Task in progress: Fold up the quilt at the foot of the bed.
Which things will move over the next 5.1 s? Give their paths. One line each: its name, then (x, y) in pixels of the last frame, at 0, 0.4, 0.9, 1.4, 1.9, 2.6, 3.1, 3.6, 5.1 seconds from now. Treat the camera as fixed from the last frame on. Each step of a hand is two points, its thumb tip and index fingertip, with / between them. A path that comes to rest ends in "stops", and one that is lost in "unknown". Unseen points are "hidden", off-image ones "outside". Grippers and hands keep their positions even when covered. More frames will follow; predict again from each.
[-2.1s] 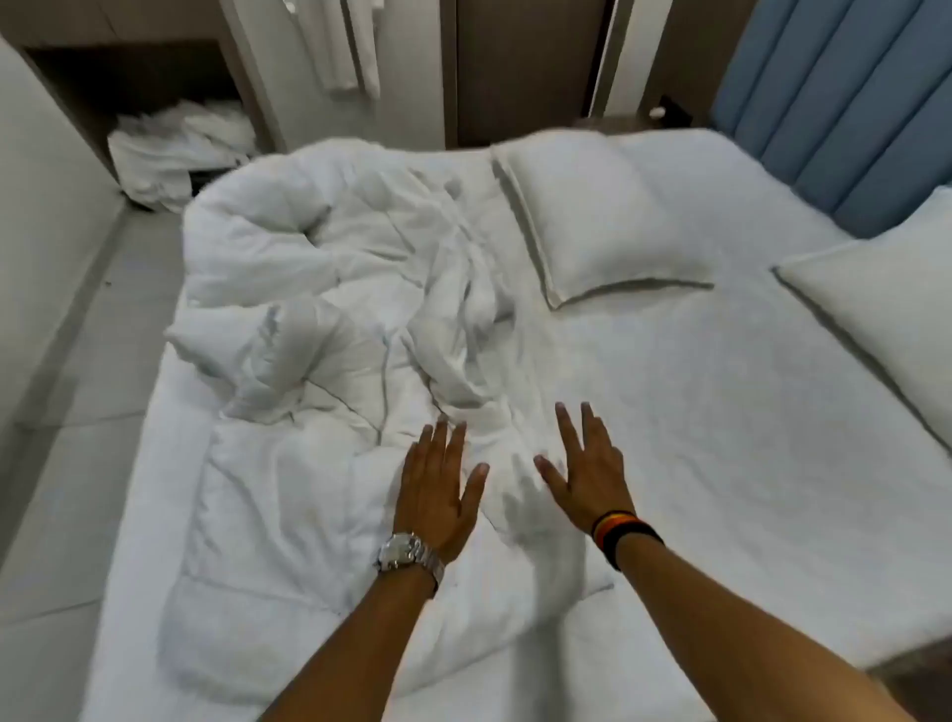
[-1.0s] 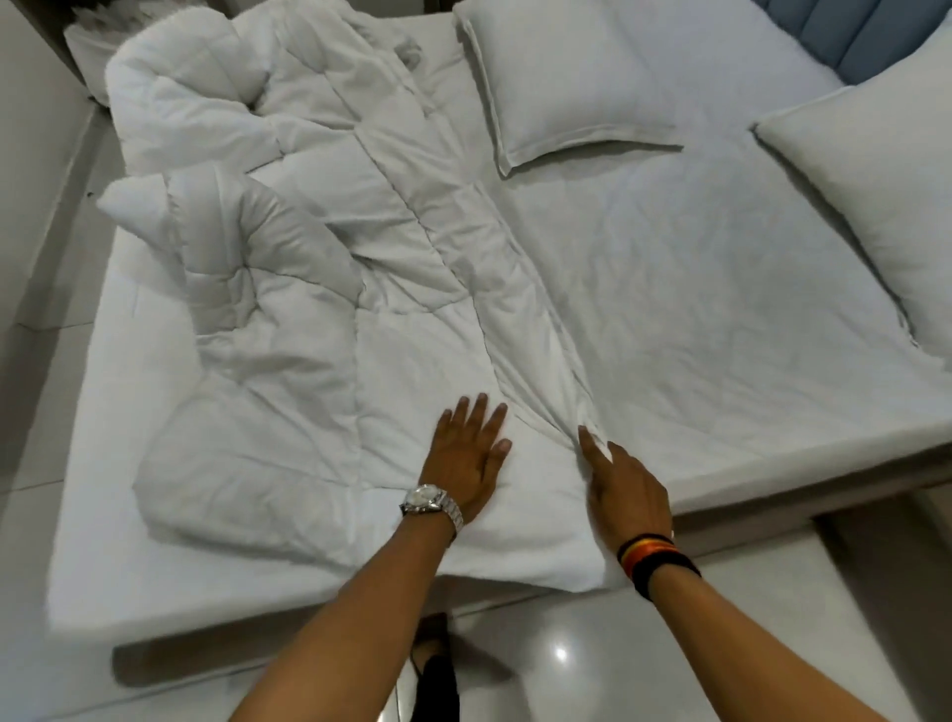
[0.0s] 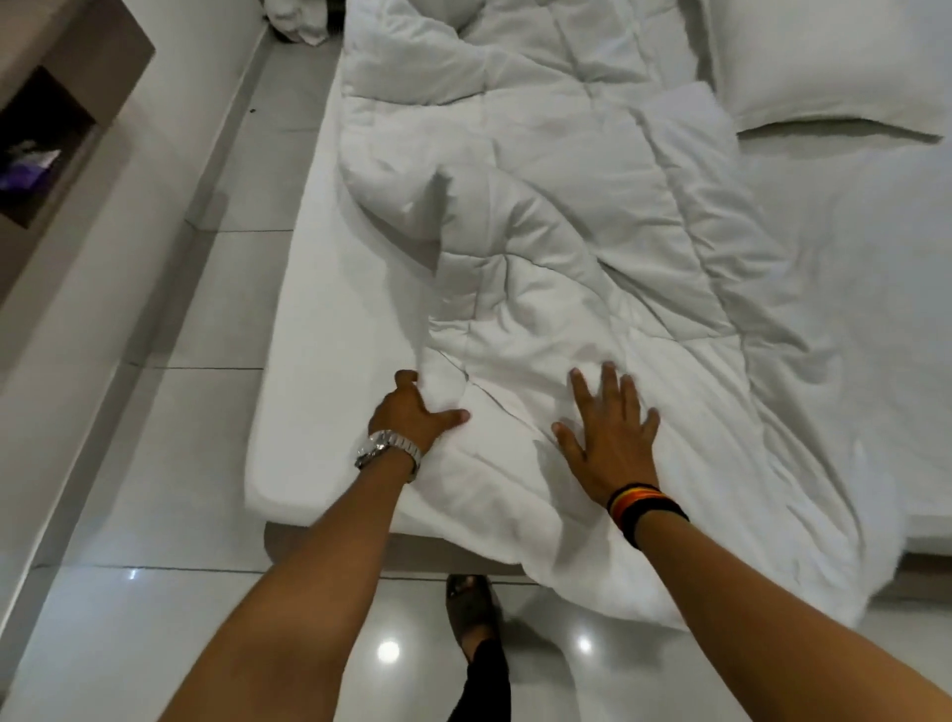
white quilt: (580, 283) (552, 312) (535, 257) (492, 266) (469, 229) (404, 154) (422, 80) (417, 31) outside
left hand: (473, 413)/(414, 379) (370, 584)/(313, 568) (418, 355)/(368, 348) (324, 350)/(300, 357) (302, 194)/(314, 244) (309, 141)/(278, 164) (380, 85)/(359, 89) outside outside
right hand: (561, 427)/(581, 376) (501, 530)/(510, 474) (472, 376)/(493, 329) (413, 391)/(439, 351) (381, 251)/(417, 220) (330, 239)/(372, 225) (388, 136)/(423, 129) (377, 2)/outside outside

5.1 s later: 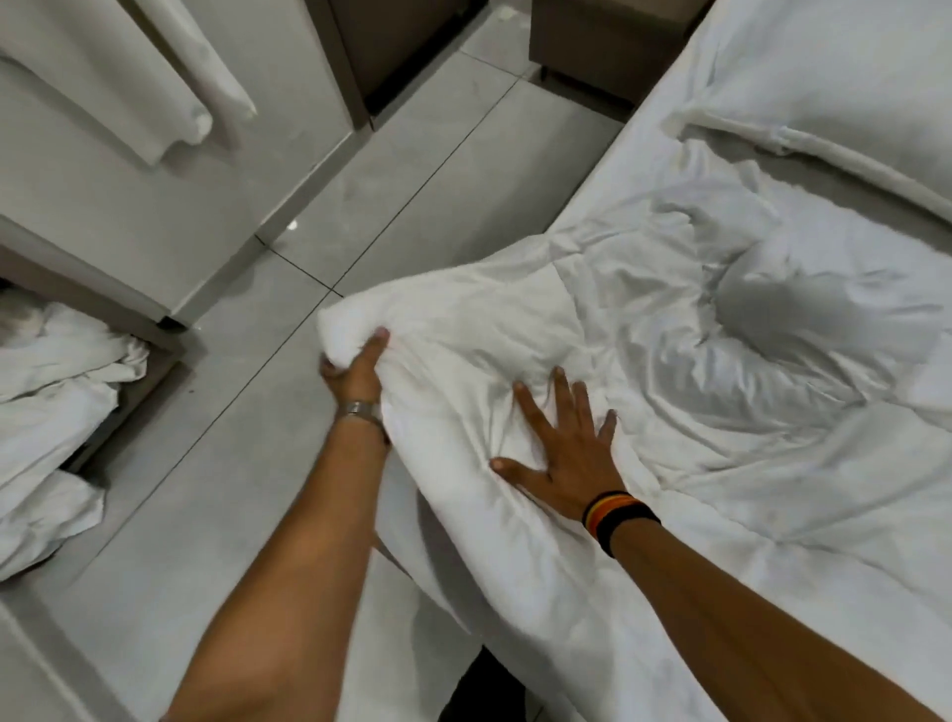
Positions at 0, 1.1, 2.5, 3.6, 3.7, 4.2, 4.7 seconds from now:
white quilt: (699, 476) (602, 420) (747, 361) (665, 397) (663, 399) (667, 417) (588, 379)
left hand: (394, 334)/(369, 340) (508, 236)/(498, 270) (606, 144)/(611, 143) (451, 387)/(493, 412) (454, 370)/(495, 395) (577, 220)/(625, 167) (525, 248)/(526, 281)
right hand: (495, 458)/(526, 380) (480, 291)/(539, 272) (580, 194)/(628, 215) (394, 441)/(376, 495) (378, 437)/(361, 498) (398, 389)/(383, 471) (425, 380)/(393, 418)

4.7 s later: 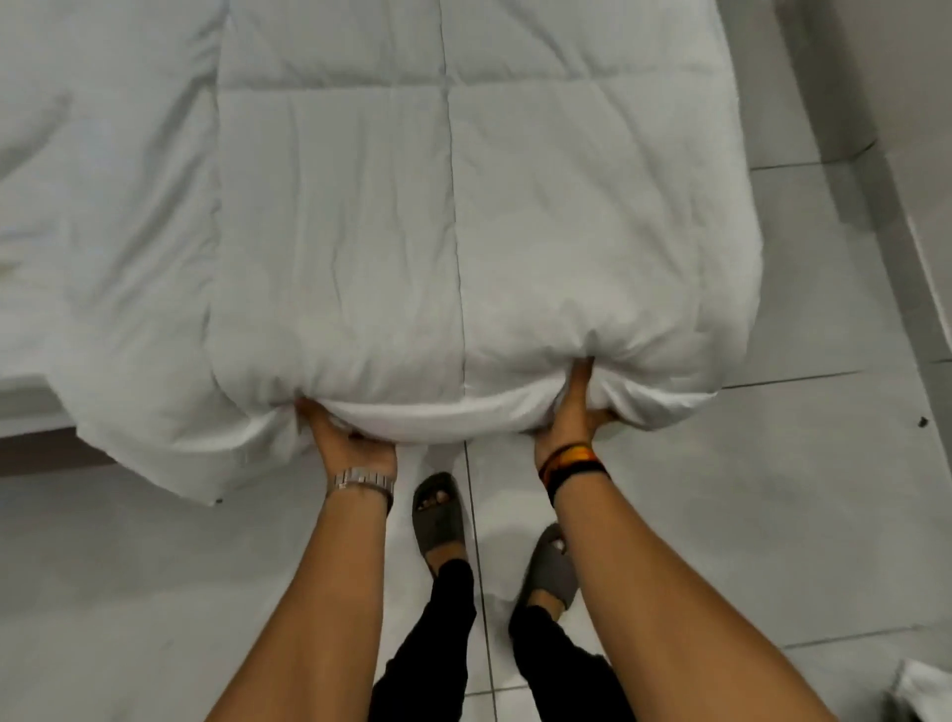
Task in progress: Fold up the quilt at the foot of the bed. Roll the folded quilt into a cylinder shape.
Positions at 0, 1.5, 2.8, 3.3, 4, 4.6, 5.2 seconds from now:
white quilt: (416, 208) outside (316, 12) outside outside outside outside
left hand: (305, 380)/(343, 368) outside (76, 470)/outside outside outside/(52, 33) (50, 146)/outside outside
right hand: (581, 346)/(621, 382) outside (664, 370)/(775, 272) outside outside (582, 103)/(778, 77) outside

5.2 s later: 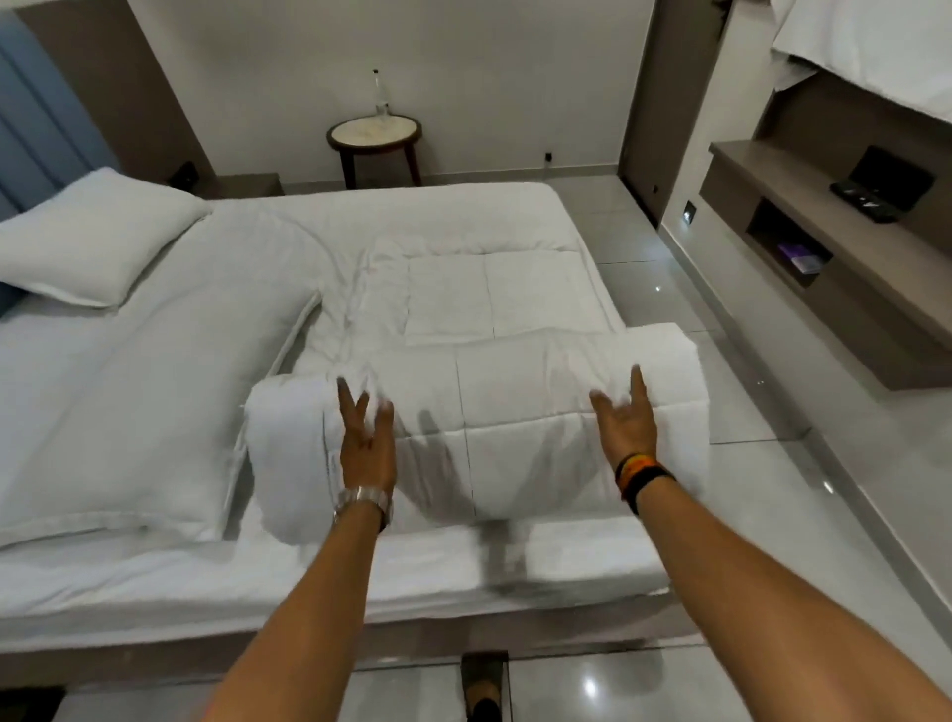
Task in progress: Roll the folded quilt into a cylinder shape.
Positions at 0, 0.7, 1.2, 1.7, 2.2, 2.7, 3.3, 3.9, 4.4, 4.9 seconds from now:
white quilt: (476, 409) (469, 394) (485, 461) (486, 431) (476, 343) (473, 333) (495, 399) (482, 383) (485, 367) (524, 382)
left hand: (386, 400)/(338, 381) (416, 435)/(348, 483) (412, 525)/(333, 538) (407, 367)/(388, 341) (427, 370)/(396, 354) (423, 372)/(363, 392) (401, 429)/(331, 420) (448, 390)/(424, 357) (429, 372)/(389, 345) (442, 378)/(403, 379)
right hand: (586, 395)/(632, 370) (545, 419)/(626, 449) (580, 491)/(661, 495) (572, 399)/(628, 361) (546, 376)/(589, 372) (535, 352)/(590, 361) (586, 388)/(636, 372) (526, 387)/(543, 345) (535, 366)/(549, 328) (521, 324)/(524, 309)

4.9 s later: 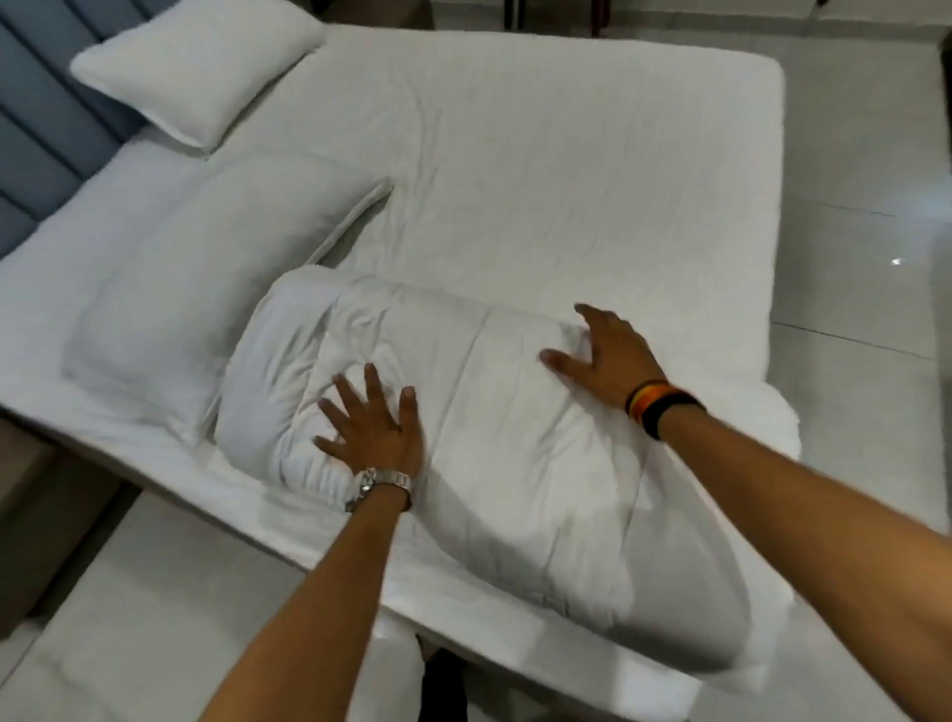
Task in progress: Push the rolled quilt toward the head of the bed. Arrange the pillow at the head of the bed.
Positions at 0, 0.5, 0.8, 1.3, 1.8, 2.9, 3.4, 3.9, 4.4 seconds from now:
white quilt: (506, 447) (479, 451) (482, 449) (418, 378) (128, 282) (27, 228) (39, 242) (33, 231) (33, 231)
white pillow: (208, 275) (208, 275) (208, 275) (208, 275) (208, 275) (208, 275) (208, 275) (208, 275) (175, 267)
left hand: (410, 390)/(369, 369) (433, 470)/(369, 492) (436, 482)/(365, 511) (253, 386)/(168, 381) outside outside outside (70, 230)/(98, 225) (67, 171)/(86, 179)
right hand: (545, 352)/(579, 315) (506, 356)/(518, 321) (501, 358)/(506, 325) (428, 266)/(436, 226) outside/(95, 104) (5, 185)/(54, 174) outside/(28, 161) (147, 232)/(211, 242) (135, 211)/(201, 218)

